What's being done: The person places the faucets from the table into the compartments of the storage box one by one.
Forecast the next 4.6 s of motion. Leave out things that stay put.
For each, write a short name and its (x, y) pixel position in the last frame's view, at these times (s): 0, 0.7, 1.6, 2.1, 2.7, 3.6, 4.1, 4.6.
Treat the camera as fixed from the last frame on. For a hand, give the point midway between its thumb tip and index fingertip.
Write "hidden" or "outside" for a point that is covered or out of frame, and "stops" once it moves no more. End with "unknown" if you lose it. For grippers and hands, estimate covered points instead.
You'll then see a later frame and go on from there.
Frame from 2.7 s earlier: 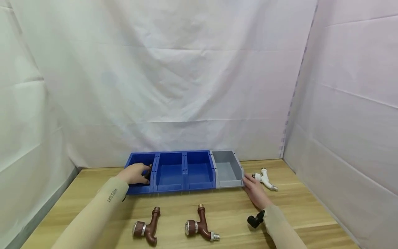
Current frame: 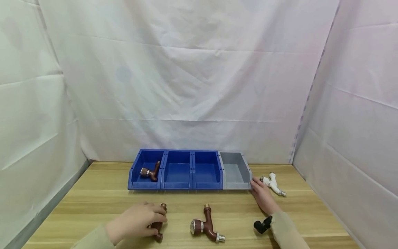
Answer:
left hand: (162, 232) (159, 240) (163, 237) (171, 229) stops

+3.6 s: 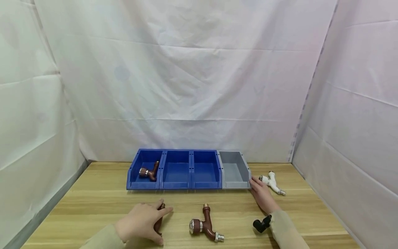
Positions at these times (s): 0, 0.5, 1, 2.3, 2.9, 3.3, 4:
left hand: (169, 228) (169, 229) (169, 230) (166, 229) (157, 233) (155, 232) (155, 230)

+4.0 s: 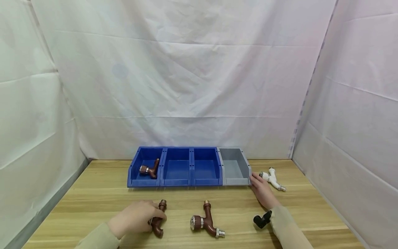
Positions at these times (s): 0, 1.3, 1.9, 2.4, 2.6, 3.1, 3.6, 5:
brown faucet: (157, 221) (158, 220) (157, 218) (158, 218) (158, 217) (158, 216) (157, 215) (162, 210)
left hand: (157, 227) (156, 227) (156, 224) (157, 223) (157, 223) (158, 221) (158, 220) (161, 216)

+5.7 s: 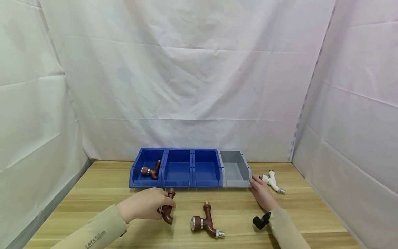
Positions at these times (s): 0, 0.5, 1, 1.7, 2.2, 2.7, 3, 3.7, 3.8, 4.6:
brown faucet: (167, 208) (167, 207) (168, 206) (168, 205) (169, 199) (169, 199) (170, 200) (174, 195) stops
left hand: (165, 215) (166, 212) (166, 212) (168, 211) (171, 204) (172, 204) (172, 205) (174, 202) stops

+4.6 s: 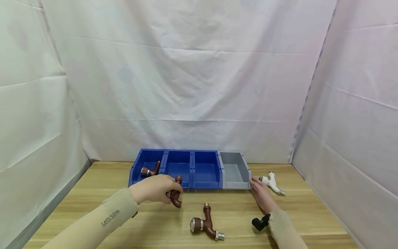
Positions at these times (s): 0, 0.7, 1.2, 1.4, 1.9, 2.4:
brown faucet: (174, 194) (174, 193) (174, 191) (174, 190) (175, 188) (176, 185)
left hand: (175, 201) (176, 199) (176, 197) (176, 197) (177, 194) (179, 191)

